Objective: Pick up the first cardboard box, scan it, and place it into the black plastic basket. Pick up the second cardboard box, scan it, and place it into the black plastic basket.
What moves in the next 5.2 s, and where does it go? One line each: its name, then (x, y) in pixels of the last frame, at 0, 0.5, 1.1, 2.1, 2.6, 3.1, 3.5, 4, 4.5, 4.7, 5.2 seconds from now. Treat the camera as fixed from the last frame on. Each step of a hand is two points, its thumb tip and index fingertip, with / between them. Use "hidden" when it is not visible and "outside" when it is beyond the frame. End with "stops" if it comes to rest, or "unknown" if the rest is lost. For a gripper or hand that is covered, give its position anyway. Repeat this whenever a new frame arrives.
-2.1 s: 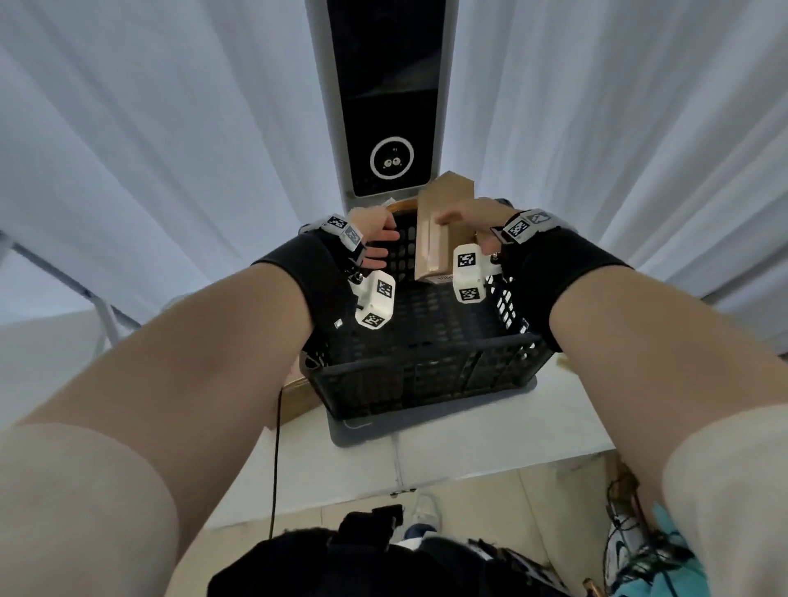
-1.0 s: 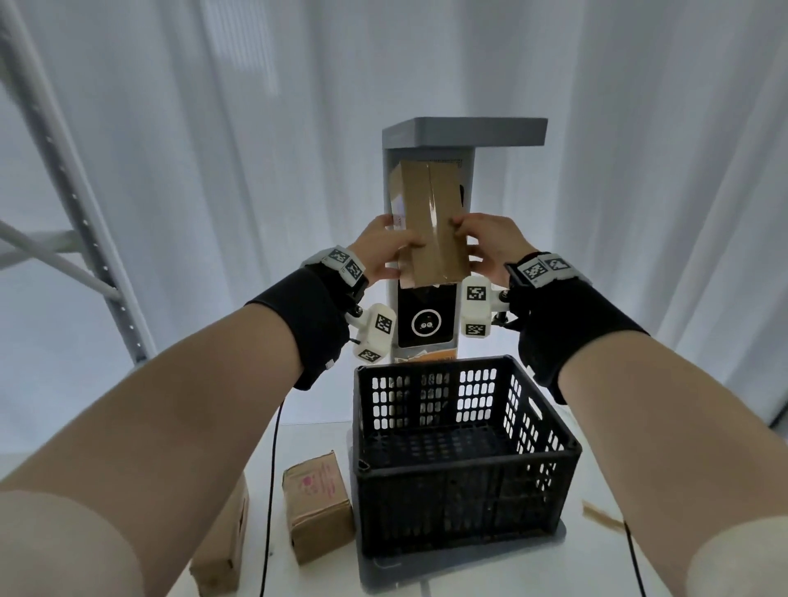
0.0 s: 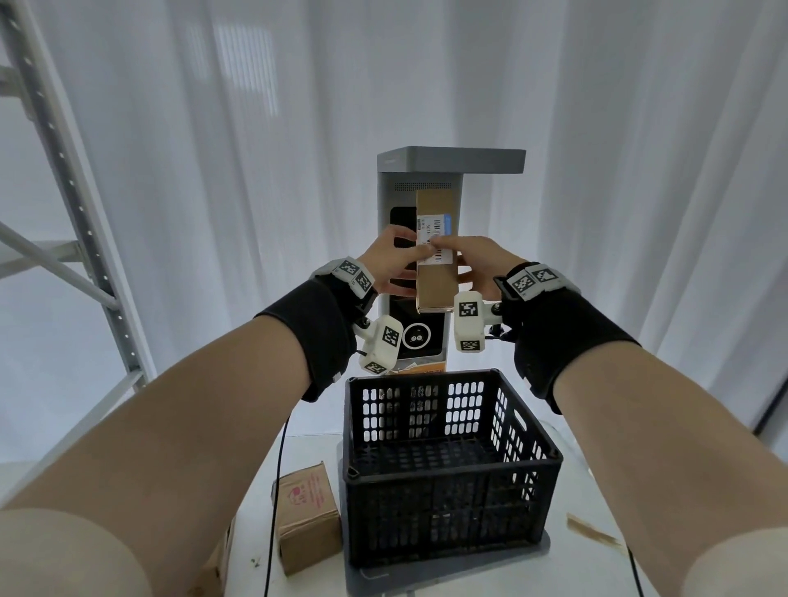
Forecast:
small cardboard box with white label: (436, 250) (443, 265) (440, 268) (456, 379) (452, 416) (464, 444) (471, 452) (466, 454) hidden hidden hidden
left hand: (436, 250)/(419, 239) (430, 269)/(438, 255) (419, 271)/(417, 249) (456, 364)/(452, 369) (449, 398)/(442, 408) (453, 418)/(447, 428) (458, 429)/(459, 432) (436, 416)/(435, 423) (386, 398)/(389, 404) (367, 392)/(371, 397) (307, 401)/(311, 406)
right hand: (431, 238)/(434, 246) (476, 258)/(460, 257) (474, 266)/(458, 263) (479, 370)/(469, 367) (469, 394)/(466, 395) (469, 412)/(470, 411) (472, 415)/(464, 419) (456, 412)/(452, 415) (391, 395)/(383, 396) (373, 392)/(364, 390) (315, 401)/(303, 398)

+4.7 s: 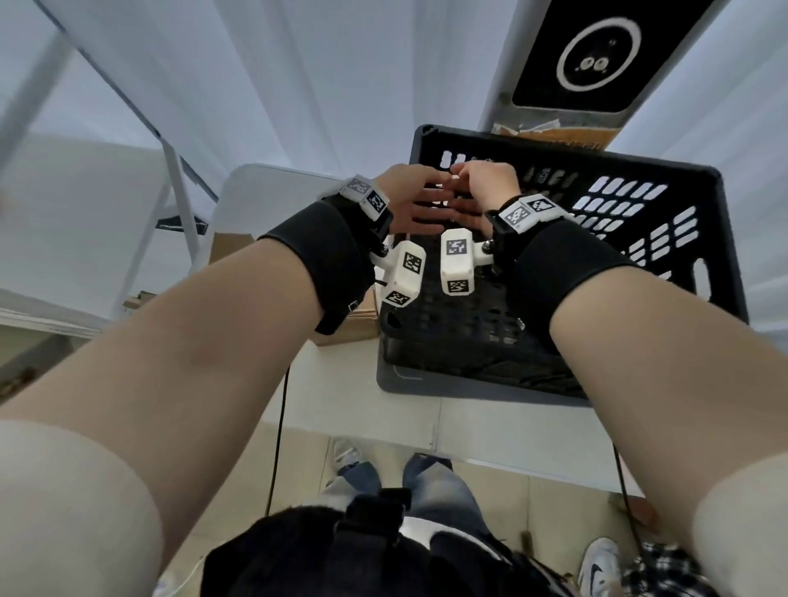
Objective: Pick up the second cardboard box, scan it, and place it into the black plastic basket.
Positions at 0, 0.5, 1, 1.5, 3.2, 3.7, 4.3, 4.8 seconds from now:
wide cardboard box with pink print: (355, 320) (355, 320) (355, 320) (337, 289) hidden hidden hidden hidden
left hand: (450, 182)/(456, 188) (334, 181)/(343, 186) (284, 241)/(292, 244) (301, 277)/(298, 275) unknown
right hand: (462, 181)/(446, 171) (350, 182)/(327, 173) (324, 245)/(331, 246) (342, 270)/(354, 267) unknown

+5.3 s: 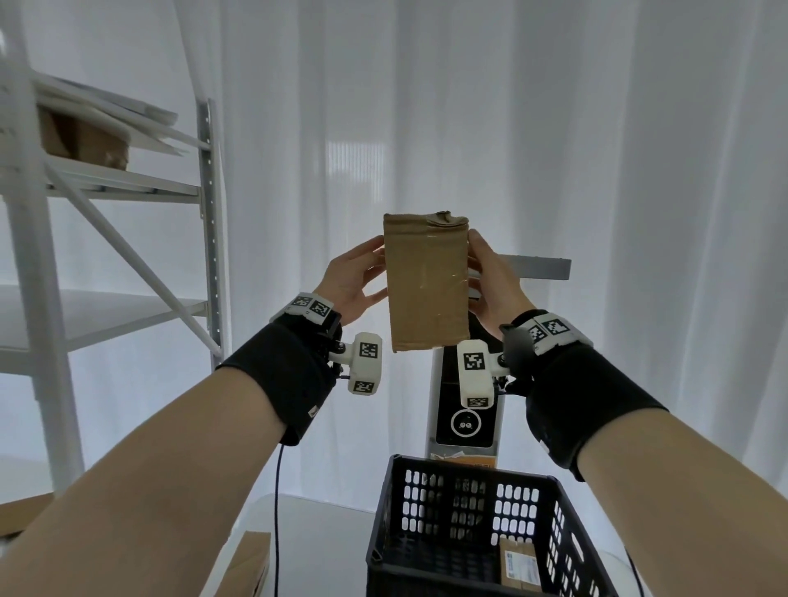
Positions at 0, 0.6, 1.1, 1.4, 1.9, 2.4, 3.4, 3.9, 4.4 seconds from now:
wide cardboard box with pink print: (426, 281) (421, 282) (405, 297) (416, 317) (405, 333) (403, 383) (458, 499) (465, 529) (471, 556)
left hand: (389, 263)/(391, 240) (383, 256)/(390, 260) (373, 269)/(375, 264) (378, 289)/(380, 284) (370, 313)/(373, 301) (373, 367)/(378, 353) (432, 486)/(438, 481) unknown
right hand: (469, 230)/(448, 247) (450, 254)/(450, 257) (459, 280)/(455, 289) (462, 293)/(451, 301) (452, 315)/(441, 320) (452, 371)/(445, 378) (485, 487)/(486, 496) unknown

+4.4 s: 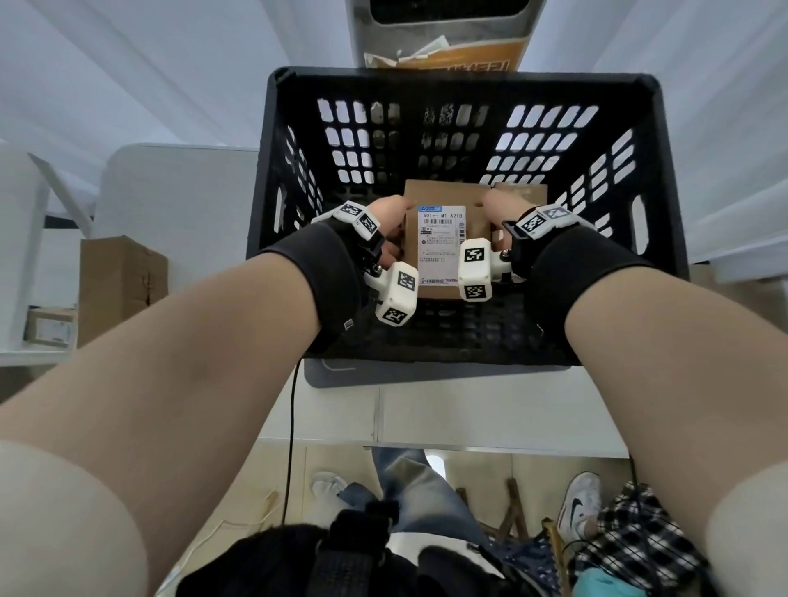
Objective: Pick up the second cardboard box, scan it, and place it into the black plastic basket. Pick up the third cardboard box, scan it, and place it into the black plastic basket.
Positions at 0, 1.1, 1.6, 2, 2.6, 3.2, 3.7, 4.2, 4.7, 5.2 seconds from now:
long narrow cardboard box with red-printed tape: (121, 286) (121, 286) (121, 286) (121, 286) (138, 298) (184, 272) (175, 181) (222, 144) hidden hidden
left hand: (417, 209)/(422, 235) (237, 117)/(285, 146) (28, 211)/(70, 226) (57, 280)/(80, 275) (80, 299)/(85, 294) (92, 275)/(96, 283) (5, 202)/(52, 209) unknown
right hand: (486, 218)/(484, 205) (285, 98)/(279, 103) (36, 181)/(70, 195) (93, 247)/(110, 259) (117, 274)/(133, 289) (124, 243)/(159, 252) (49, 140)/(126, 166) unknown

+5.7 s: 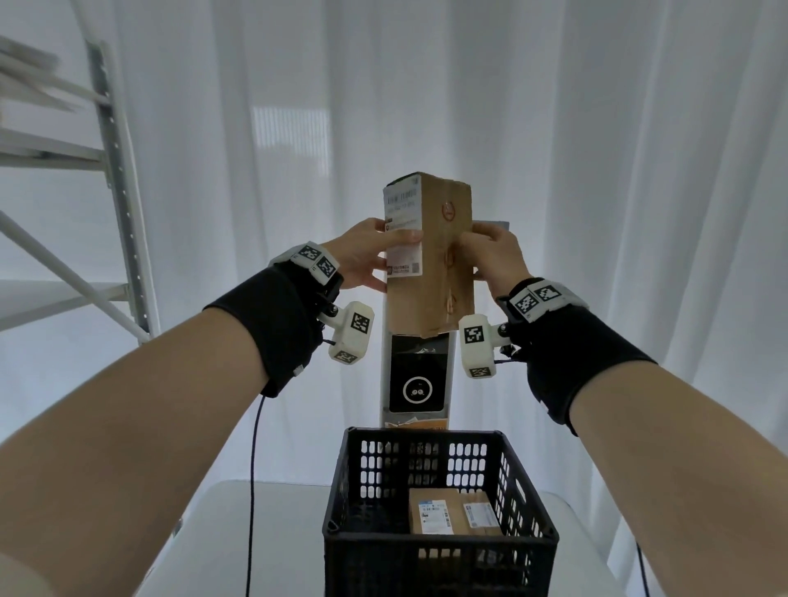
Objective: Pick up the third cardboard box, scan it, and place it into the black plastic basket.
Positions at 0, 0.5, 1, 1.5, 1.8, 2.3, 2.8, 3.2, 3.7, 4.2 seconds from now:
long narrow cardboard box with red-printed tape: (427, 255) (431, 270) (420, 296) (400, 308) (396, 316) (384, 353) (391, 420) (394, 451) (392, 484) (388, 499)
left hand: (423, 240)/(413, 238) (414, 247)/(409, 242) (393, 235)/(395, 264) (374, 244)/(376, 277) (373, 256)/(375, 285) (363, 311)/(371, 321) (375, 394)/(379, 399) (385, 430)/(385, 441) (380, 463)/(382, 468) (379, 480)/(382, 488)
right hand: (455, 239)/(459, 226) (457, 253)/(453, 249) (449, 255)/(438, 260) (429, 269)/(420, 270) (424, 278)/(419, 279) (414, 319)/(407, 330) (411, 394)/(408, 402) (411, 433)/(407, 442) (402, 457)/(399, 466) (395, 466)/(391, 480)

